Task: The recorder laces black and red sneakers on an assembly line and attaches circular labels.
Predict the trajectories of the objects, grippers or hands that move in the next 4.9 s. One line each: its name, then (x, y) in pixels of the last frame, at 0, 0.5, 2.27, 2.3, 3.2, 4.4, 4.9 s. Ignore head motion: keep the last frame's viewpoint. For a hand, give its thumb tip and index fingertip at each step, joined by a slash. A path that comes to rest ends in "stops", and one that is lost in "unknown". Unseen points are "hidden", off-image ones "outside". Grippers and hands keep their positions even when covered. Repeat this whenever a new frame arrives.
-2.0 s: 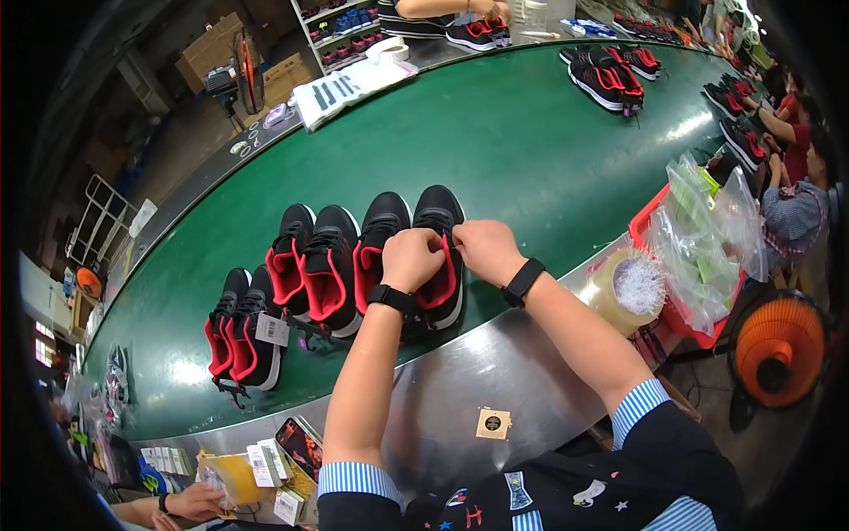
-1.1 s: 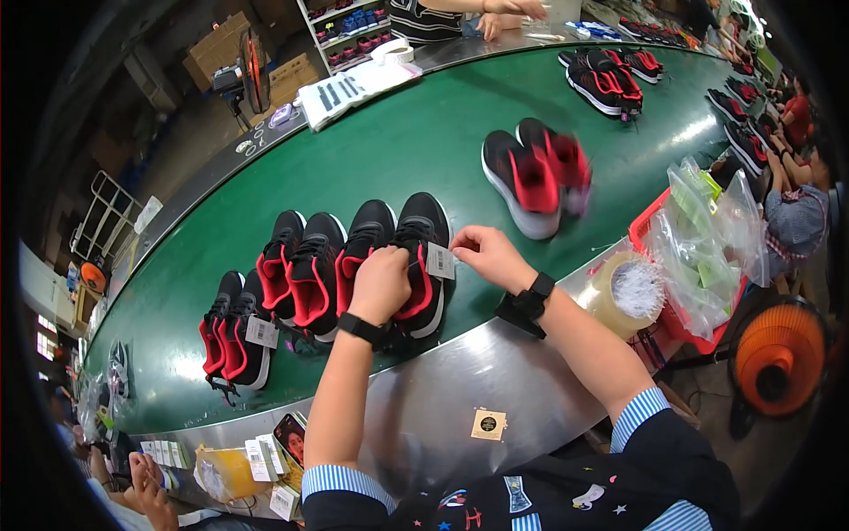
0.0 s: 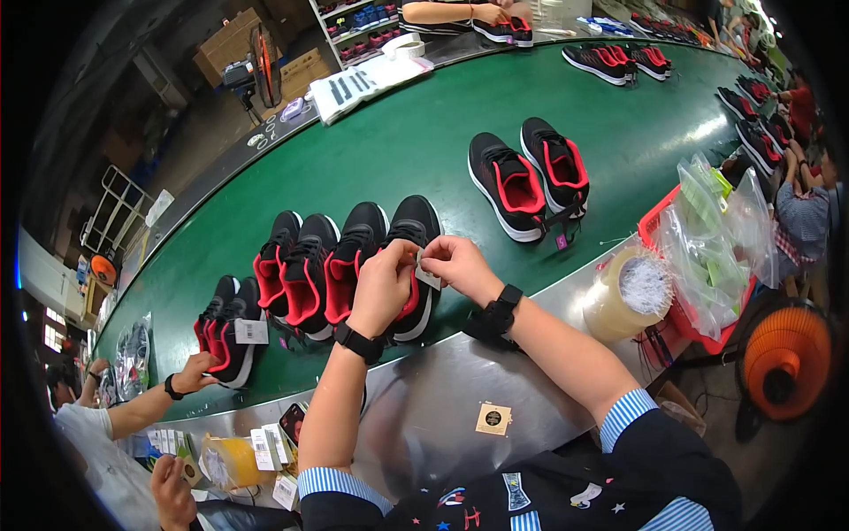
white barcode hang tag: (428, 272) hidden (347, 324) stops
left hand: (408, 265)/(412, 251) (412, 266)/(415, 256) outside outside outside (406, 412)/(432, 382) (453, 423)/(416, 381)
right hand: (421, 262)/(423, 262) (423, 260)/(425, 260) (479, 248)/(467, 253) (479, 248)/(468, 253) (479, 256)/(467, 262) (462, 434)/(444, 399) (470, 441)/(459, 401)

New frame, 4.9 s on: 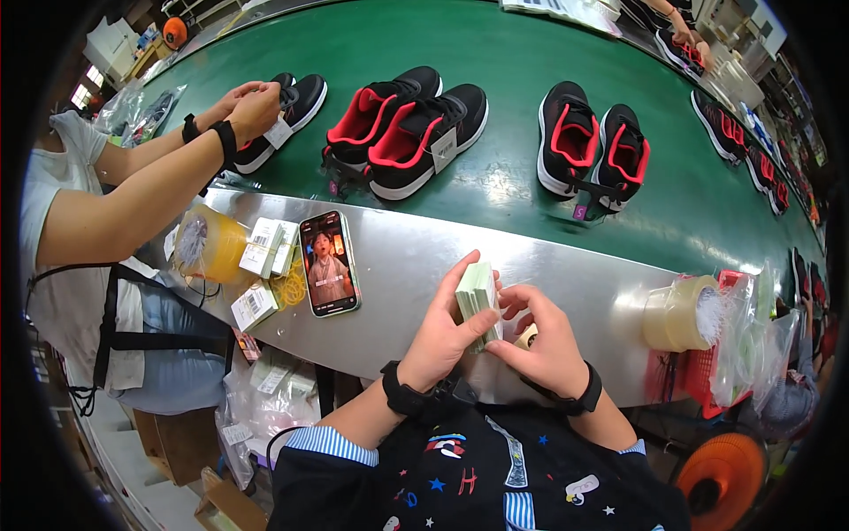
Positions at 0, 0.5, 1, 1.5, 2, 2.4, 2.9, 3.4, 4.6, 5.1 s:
banded bundle of white barcode tags: (478, 304) (482, 306) (433, 261) (459, 268) stops
thin stack of white barcode tags: hidden hidden (525, 312) (536, 293) (528, 314) (524, 308) hidden hidden (564, 305) (564, 305)
white barcode hang tag: hidden hidden hidden hidden hidden hidden (569, 305) (591, 304) hidden (661, 298)
tan label with black circle: (528, 339) (528, 339) (528, 339) (528, 339) (557, 337) (571, 306) (589, 264) (604, 299) hidden (674, 280)
left hand: (494, 312)/(471, 253) (498, 321)/(478, 252) (428, 244)/(437, 226) (506, 289)/(508, 251) (530, 302)/(547, 281) (521, 289)/(531, 272) (560, 301)/(578, 292) (584, 302)/(595, 298) (706, 359)/(715, 349) (660, 289)/(663, 274)
right hand: (488, 347)/(503, 297) (502, 351)/(517, 314) (531, 350)/(545, 327) (530, 332)/(559, 298) (559, 344)/(566, 301) (571, 312)/(585, 286) (588, 269)/(601, 253) (611, 295)/(607, 295) (788, 273)/(782, 271) (699, 281)/(693, 262)

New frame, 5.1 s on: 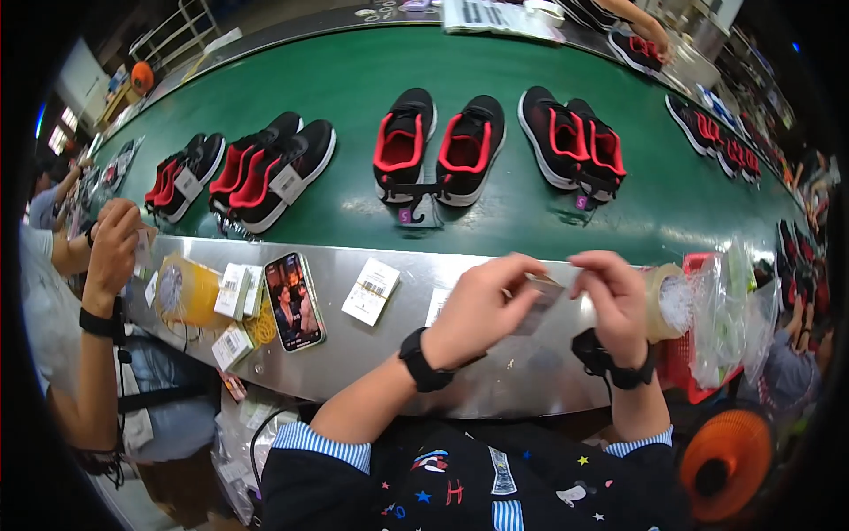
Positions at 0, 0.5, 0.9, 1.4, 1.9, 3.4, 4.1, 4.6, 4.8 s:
black and red sneaker pair: (573, 143) (573, 143) (573, 143) (573, 143) (529, 130) (402, 164) (357, 152) (335, 161) (340, 149)
white barcode hang tag: (537, 304) (515, 290) (491, 281) (538, 260) (565, 244) (461, 160) (409, 150) (372, 144) (357, 142)
tan label with black circle: (547, 284) (518, 277) (508, 269) hidden hidden (452, 149) hidden hidden hidden
left hand: (535, 294)/(538, 277) (504, 284)/(502, 268) (499, 261)/(501, 256) (531, 209)/(524, 179) (545, 185)/(532, 158) (426, 121)/(421, 129) (362, 150)/(366, 137) (341, 159)/(344, 146) (309, 171)/(315, 152)
right hand: (588, 279)/(574, 259) (527, 277)/(521, 253) (513, 269)/(506, 251) (532, 252)/(532, 254) (555, 236)/(552, 240) (470, 145)/(465, 138) (372, 151)/(372, 148) (350, 163)/(351, 157) (356, 153)/(361, 142)

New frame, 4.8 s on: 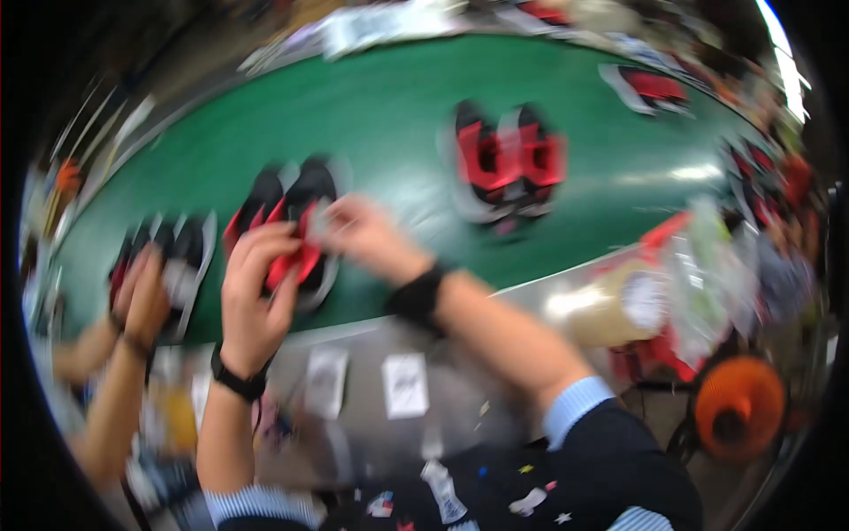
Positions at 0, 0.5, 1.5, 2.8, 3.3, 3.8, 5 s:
white barcode hang tag: (318, 226) (186, 332) stops
clear plastic bag of tags: (290, 524) (290, 524) (262, 530) outside stops
left hand: (279, 276)/(281, 255) (253, 530)/(246, 526) outside (298, 485)/(282, 469) (297, 482)/(283, 470) (299, 491)/(282, 475) (279, 500)/(266, 495)
right hand: (318, 237)/(319, 220) (402, 237)/(388, 237) (421, 228)/(407, 228) (416, 236)/(404, 241) stops

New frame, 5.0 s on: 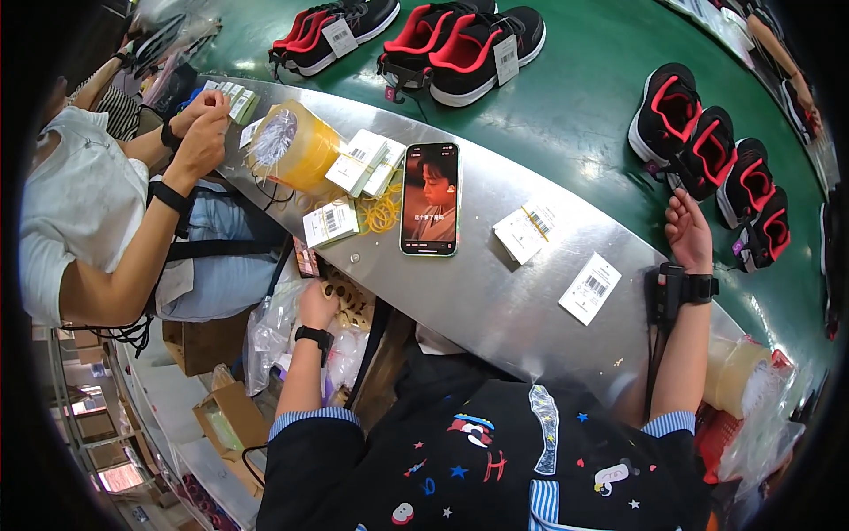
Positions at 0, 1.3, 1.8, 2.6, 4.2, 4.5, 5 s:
left hand: (334, 296)/(325, 283) (659, 321)/(670, 300) (590, 298)/(621, 266) (635, 328)/(653, 332) (722, 403)/(727, 402) (718, 398)/(722, 396) (707, 397)/(715, 394)
right hand: (689, 196)/(676, 191) (705, 287)/(697, 279) (643, 328)/(662, 308) (665, 342)/(665, 339) (776, 383)/(783, 370) unknown

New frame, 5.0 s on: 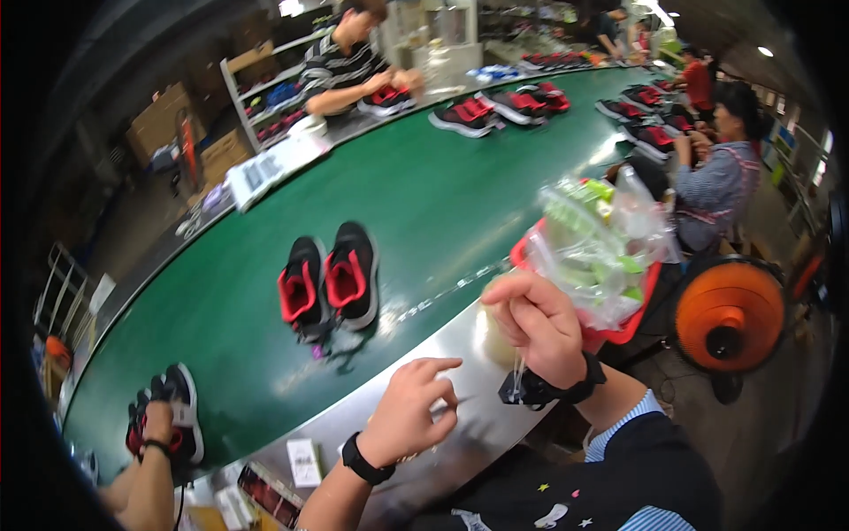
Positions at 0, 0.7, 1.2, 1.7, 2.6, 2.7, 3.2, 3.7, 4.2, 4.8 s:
white barcode hang tag: hidden (368, 385) (374, 387) (371, 408) (371, 378) stops
tan label with black circle: hidden (375, 381) (378, 382) (370, 395) (367, 376) (366, 374) (365, 365) stops
tan label with black circle: hidden hidden (302, 405) (302, 405) (302, 405) (297, 405) (289, 411) (286, 418) (259, 414) (257, 419)
left hand: (449, 409)/(445, 403) (372, 391)/(358, 393) (379, 395)/(367, 392) (358, 394)/(360, 384) (301, 427)/(295, 409) (305, 429)/(297, 414) (301, 429)/(290, 421) (298, 435)/(285, 430) (267, 427)/(245, 421) (270, 436)/(251, 429)
right hand: (509, 307)/(481, 297) (384, 381)/(389, 372) (387, 380)/(387, 371) (372, 384)/(369, 373) (349, 365)/(354, 367) (351, 362)/(355, 364) (354, 355)/(358, 356) stops

